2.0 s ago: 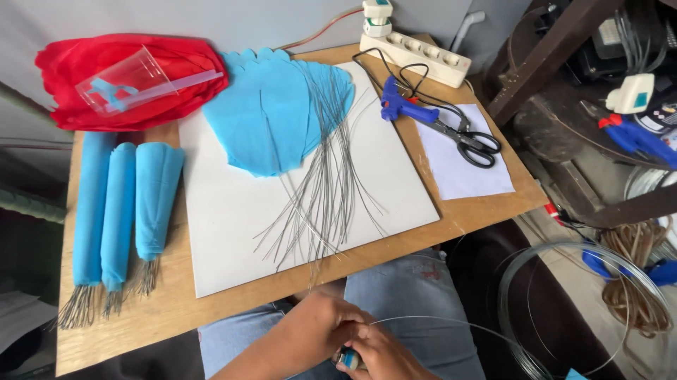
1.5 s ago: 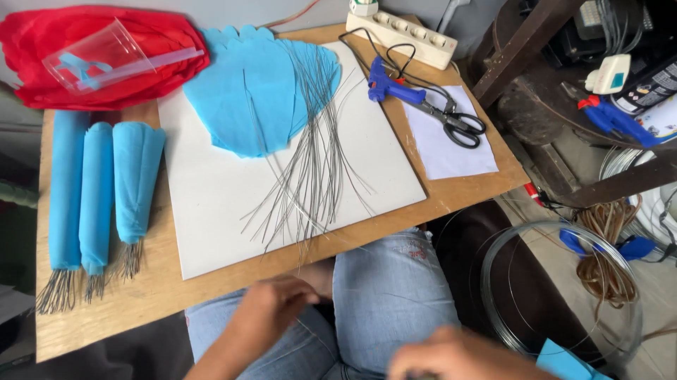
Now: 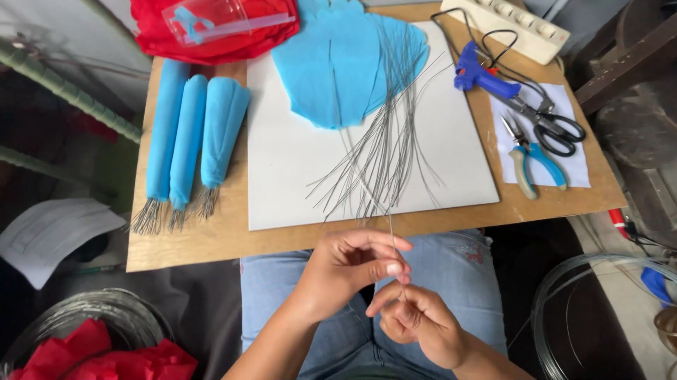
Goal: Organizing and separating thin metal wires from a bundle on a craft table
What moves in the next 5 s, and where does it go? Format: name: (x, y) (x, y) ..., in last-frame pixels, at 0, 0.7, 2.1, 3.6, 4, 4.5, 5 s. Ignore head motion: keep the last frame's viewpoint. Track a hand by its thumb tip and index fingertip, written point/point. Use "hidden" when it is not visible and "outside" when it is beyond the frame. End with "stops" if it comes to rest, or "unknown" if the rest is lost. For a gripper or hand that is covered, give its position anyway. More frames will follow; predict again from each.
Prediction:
long silver wire strand from coil: (396, 253) (374, 257) (369, 261) (381, 265) (381, 266) (382, 259) (382, 258)
left hand: (399, 265)/(410, 248) (376, 252)/(377, 241) (362, 224)/(365, 214) (377, 244)/(381, 242) (379, 252)/(378, 234) (380, 243)/(370, 227) (375, 240)/(361, 219)
right hand: (399, 305)/(370, 311) (395, 310)/(377, 324) (385, 316)/(375, 277) (395, 311)/(383, 274) (400, 294)/(379, 275) (399, 292)/(376, 274) (398, 287)/(375, 278)

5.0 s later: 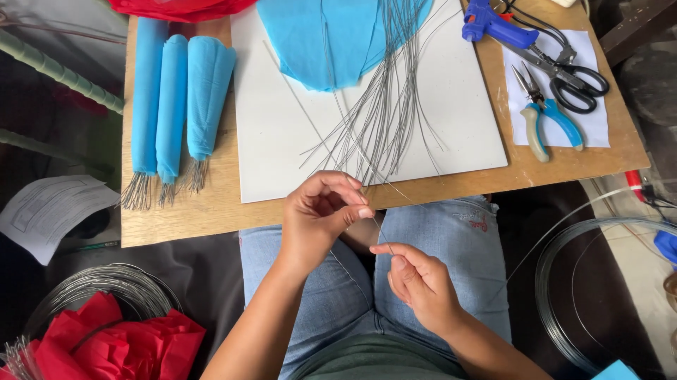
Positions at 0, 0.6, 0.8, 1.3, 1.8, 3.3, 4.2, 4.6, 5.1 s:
long silver wire strand from coil: (379, 230) (377, 233) (377, 232) (376, 229) (393, 238) (384, 238) (349, 211) (383, 228) (331, 192)
left hand: (371, 211)/(355, 190) (373, 215)/(364, 182) (378, 220)/(370, 191) (371, 214)/(366, 191) (392, 239)/(385, 204) (381, 227)/(370, 208) (319, 173)/(308, 158) (376, 221)/(366, 211) (245, 158)/(233, 155)
right hand: (397, 259)/(373, 250) (392, 262)/(369, 251) (393, 265)/(371, 245) (397, 261)/(373, 249) (402, 257)/(382, 243) (399, 261)/(374, 256) (412, 263)/(389, 259) (391, 241)/(375, 228) (436, 246)/(421, 251)

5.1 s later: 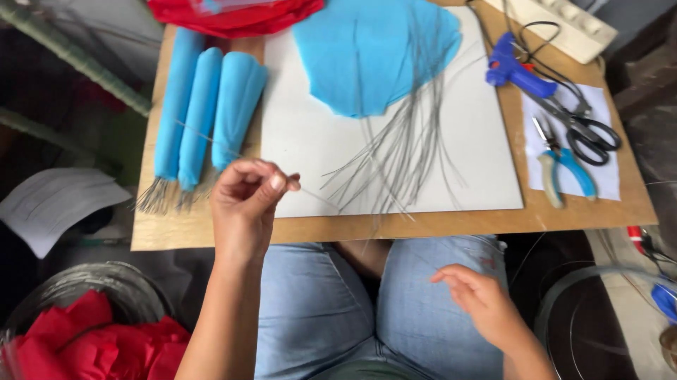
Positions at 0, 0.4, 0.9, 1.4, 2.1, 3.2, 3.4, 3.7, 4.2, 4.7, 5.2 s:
long silver wire strand from coil: (354, 218) (334, 175) (377, 209) (361, 222) (348, 228) (341, 221) (341, 220) (347, 225) (342, 219) (346, 222) (355, 225)
left hand: (282, 180)/(271, 176) (241, 143)/(230, 138) (364, 178)/(359, 158) (347, 199)/(342, 186) (337, 200)/(336, 195) (325, 193)/(323, 188) (325, 193)/(322, 189) (333, 210)/(331, 207) (322, 193)/(322, 187) (319, 188)/(317, 183) (331, 198)/(330, 193)
right hand: (449, 281)/(433, 284) (452, 270)/(435, 273) (400, 256)/(381, 249) (373, 244)/(355, 245) (363, 264)/(346, 259) (364, 264)/(349, 237) (366, 261)/(352, 235) (371, 255)/(354, 229) (371, 256)/(353, 233) (376, 257)/(357, 243) (382, 254)/(363, 247)

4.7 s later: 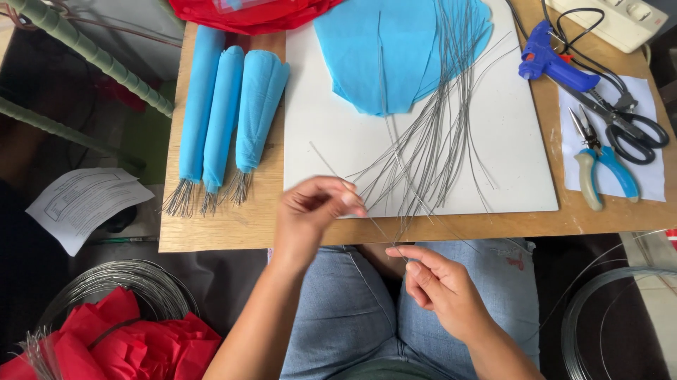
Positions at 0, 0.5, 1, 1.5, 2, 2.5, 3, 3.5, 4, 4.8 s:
long silver wire strand from coil: (381, 231) (390, 234) (402, 240) (412, 238) (407, 239) (420, 245) (420, 252) (406, 259) (413, 262) (575, 233)
left hand: (355, 198)/(354, 192) (367, 207)/(365, 202) (386, 218)/(382, 211) (401, 225)/(398, 216) (382, 208)/(376, 203) (407, 228)/(399, 220) (405, 230)/(401, 224) (367, 209)/(361, 207) (367, 212)/(361, 205) (455, 92)/(451, 79)
right hand: (411, 266)/(389, 250) (417, 263)/(396, 255) (423, 263)/(403, 262) (427, 262)/(407, 251) (438, 268)/(416, 267) (434, 269)/(417, 272) (440, 279)/(418, 276) (466, 318)/(444, 317) (479, 342)/(457, 337) (575, 276)/(548, 262)

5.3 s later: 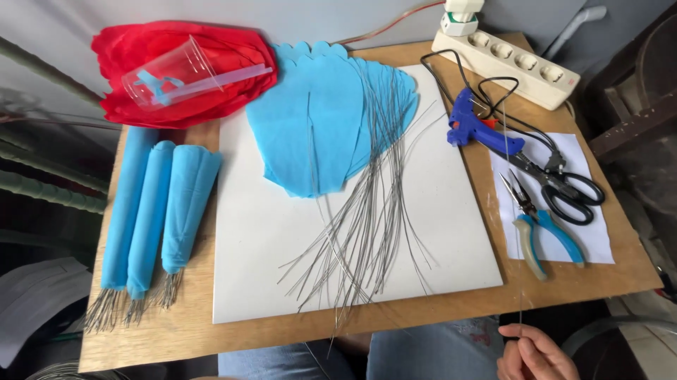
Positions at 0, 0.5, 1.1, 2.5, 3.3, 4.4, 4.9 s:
long silver wire strand from coil: (520, 290) (508, 289) (505, 294) (491, 303) (378, 374) (359, 379) outside
single cut thin wire: hidden hidden hidden (322, 253) (322, 336) (305, 334) (306, 333)
small bunch of curved thin wires: (323, 206) (320, 204) (272, 212) (267, 211) stops
left hand: (357, 369)/(359, 326) (321, 201)/(307, 210) (314, 180)/(294, 181) (312, 285)/(317, 270) (335, 351)/(336, 343) (298, 325)/(307, 316) (297, 322)/(301, 309)
right hand: (525, 344)/(503, 328) (514, 342)/(491, 326) (512, 347)/(487, 328) (502, 359)/(478, 342) outside outside outside

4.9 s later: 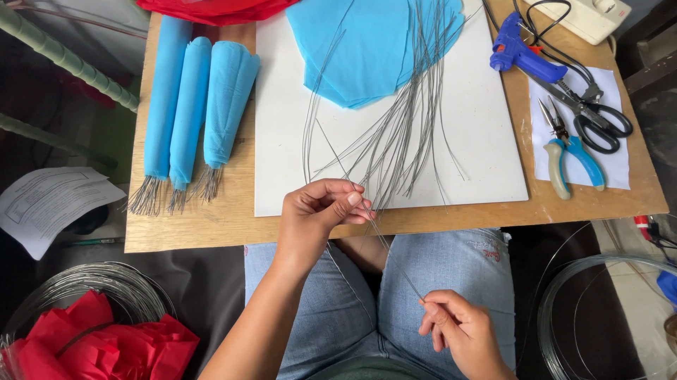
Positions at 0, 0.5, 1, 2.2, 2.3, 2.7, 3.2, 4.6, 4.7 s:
long silver wire strand from coil: (399, 264) (400, 277) (433, 279) (430, 262) (429, 261) (417, 256) (415, 259) stops
single cut thin wire: (365, 211) (368, 215) (414, 248) (415, 233) (413, 232) (401, 226) (397, 226) stops
left hand: (358, 199)/(360, 191) (360, 201)/(360, 195) (406, 232)/(405, 225) (414, 232)/(415, 223) (411, 229)/(413, 218) (396, 216)/(400, 205) (390, 216)/(397, 204) (389, 217)/(393, 203) (387, 214)/(391, 198)
right hand: (431, 307)/(423, 311) (430, 322)/(429, 330) (459, 222)/(436, 206) (425, 174)/(390, 173) (418, 176)/(387, 174) outside (384, 136)/(371, 135) (380, 189)/(365, 171) (380, 188)/(364, 162)

